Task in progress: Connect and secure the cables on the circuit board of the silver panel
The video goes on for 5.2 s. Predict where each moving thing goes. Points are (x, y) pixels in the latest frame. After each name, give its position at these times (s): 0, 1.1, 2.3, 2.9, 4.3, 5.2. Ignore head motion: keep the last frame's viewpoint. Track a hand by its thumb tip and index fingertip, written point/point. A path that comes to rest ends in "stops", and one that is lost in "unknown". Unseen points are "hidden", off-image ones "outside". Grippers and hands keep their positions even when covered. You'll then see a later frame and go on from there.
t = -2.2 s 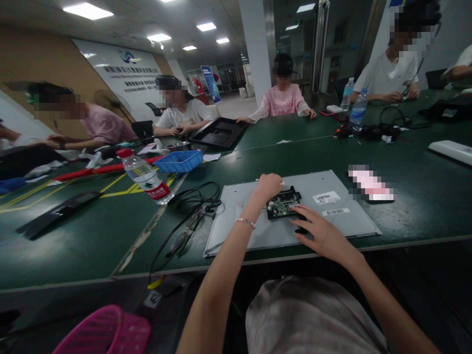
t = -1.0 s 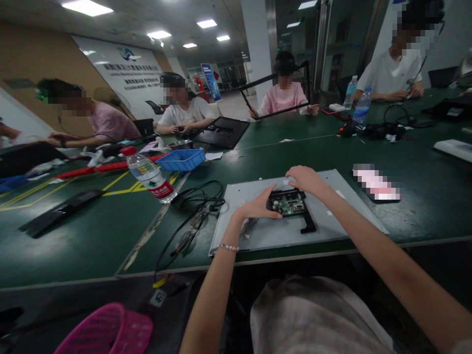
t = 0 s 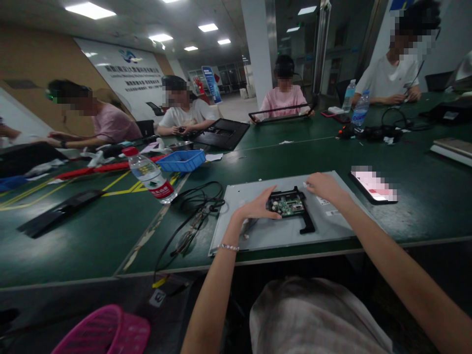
small white tape piece: (305, 184) (276, 188) hidden hidden hidden hidden
short white tape strip: (349, 210) (349, 210) hidden (333, 198) (308, 204) (308, 205)
right hand: (309, 187)/(310, 187) (279, 189)/(281, 192) (326, 200)/(323, 195) (333, 198)/(327, 196) (310, 204)/(306, 204) (314, 203)/(307, 202)

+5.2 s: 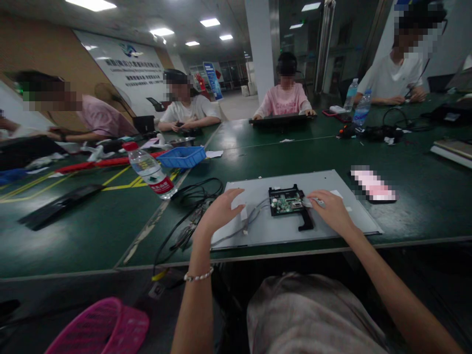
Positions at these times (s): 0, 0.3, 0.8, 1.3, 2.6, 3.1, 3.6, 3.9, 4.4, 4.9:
short white tape strip: (307, 203) (307, 204) (308, 205) (308, 205) (308, 205) (308, 205) (308, 205) (306, 202) (322, 198) (348, 208)
long white tape strip: (243, 202) (243, 202) (243, 202) (246, 210) (249, 214) (252, 217) (254, 218) (249, 212) (245, 206) hidden
left hand: (246, 205)/(247, 190) (243, 218)/(247, 212) (242, 216)/(247, 213) (249, 219)/(252, 215) (250, 227)/(256, 217) (254, 220)/(254, 214) (260, 224)/(259, 211) (257, 226)/(260, 226) (247, 217)/(249, 219) (276, 191)/(278, 189)
right hand: (312, 200)/(306, 200) (305, 203)/(298, 202) (277, 213)/(268, 212) (256, 221)/(242, 207) (263, 227)/(256, 227) (261, 259)/(256, 232) (310, 208)/(305, 202) (312, 204)/(307, 204) (327, 204)/(319, 198) (300, 222)/(291, 212)

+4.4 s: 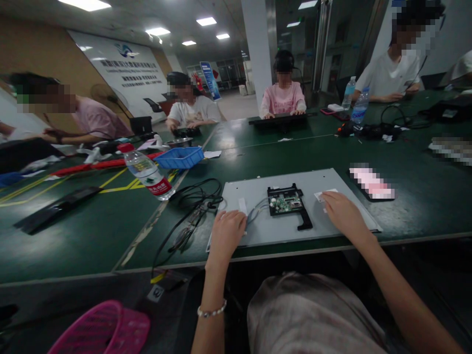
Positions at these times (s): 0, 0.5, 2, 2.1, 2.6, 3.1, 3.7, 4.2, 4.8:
short white tape strip: (321, 198) (347, 207) stops
left hand: (245, 218)/(248, 220) (274, 191)/(276, 189) (298, 217)/(295, 198) (300, 220)/(298, 200) (298, 221)/(298, 202) (298, 221)/(298, 202) (280, 186)/(283, 179) (276, 182)/(278, 183) (274, 183)/(276, 185)
right hand: (326, 203)/(317, 197) (299, 222)/(289, 212) (322, 201)/(319, 197) (322, 200)/(319, 200) (308, 200)/(307, 203) (308, 206)/(303, 207) stops

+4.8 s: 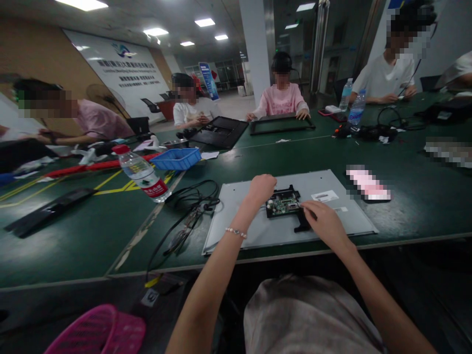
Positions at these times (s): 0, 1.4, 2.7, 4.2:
left hand: (271, 185)/(273, 187) (245, 225)/(247, 215) (256, 202)/(258, 198) (272, 186)/(277, 185)
right hand: (307, 211)/(299, 206) (311, 206)/(305, 201) (318, 204)/(310, 197) (317, 205)/(310, 199)

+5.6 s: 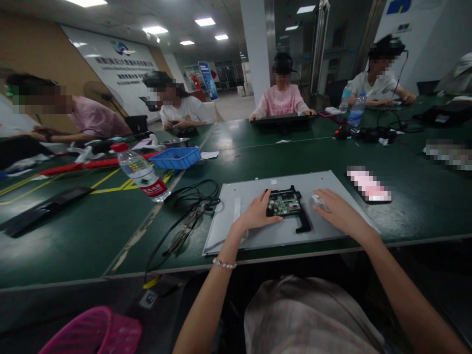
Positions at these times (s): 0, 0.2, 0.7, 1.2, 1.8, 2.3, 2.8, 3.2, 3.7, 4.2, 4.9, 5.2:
short white tape strip: hidden hidden (345, 210) (345, 210) (332, 204) (323, 199) (310, 201) (307, 204) stops
left hand: (282, 219)/(270, 190) (281, 220)/(271, 189) (281, 220)/(270, 190) (282, 221)/(270, 189) (282, 221)/(270, 189) (282, 220)/(269, 189) (294, 217)/(290, 191) (302, 215)/(305, 204) (306, 216)/(305, 208) (302, 216)/(304, 203) (236, 226)/(233, 215) (240, 226)/(231, 212)
right hand: (314, 207)/(311, 192) (293, 190)/(288, 181) (276, 182)/(276, 184) (276, 190)/(276, 192) (304, 193)/(298, 188) (328, 202)/(323, 198) (314, 200)/(312, 198) (309, 201)/(308, 201) (310, 202)/(308, 203) (309, 207)/(305, 205) (241, 221)/(237, 218) (245, 213)/(242, 216)

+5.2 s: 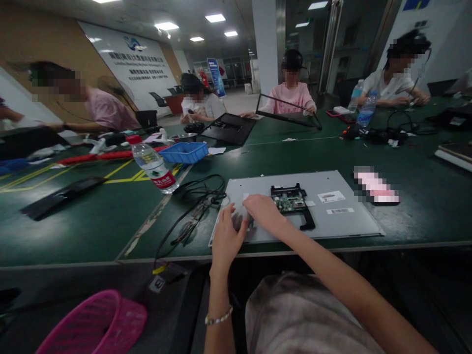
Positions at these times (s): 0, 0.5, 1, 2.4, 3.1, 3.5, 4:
short white tape strip: (310, 204) (310, 204) (310, 204) (310, 205) (320, 198) (321, 198) (349, 211)
long white tape strip: (245, 201) (253, 211) (252, 209) (253, 210) (247, 202) (248, 204) (248, 206)
left hand: (245, 219)/(237, 205) (251, 219)/(255, 208) (252, 219)/(257, 211) (259, 227)/(260, 219) (248, 210)/(253, 208) (253, 213)/(254, 210) (288, 220)/(289, 205)
right hand: (251, 207)/(247, 209) (260, 223)/(257, 225) (258, 236)/(254, 227) (316, 211)/(308, 203) (326, 203)/(320, 199) (326, 205)/(320, 199) (286, 187)/(281, 184)

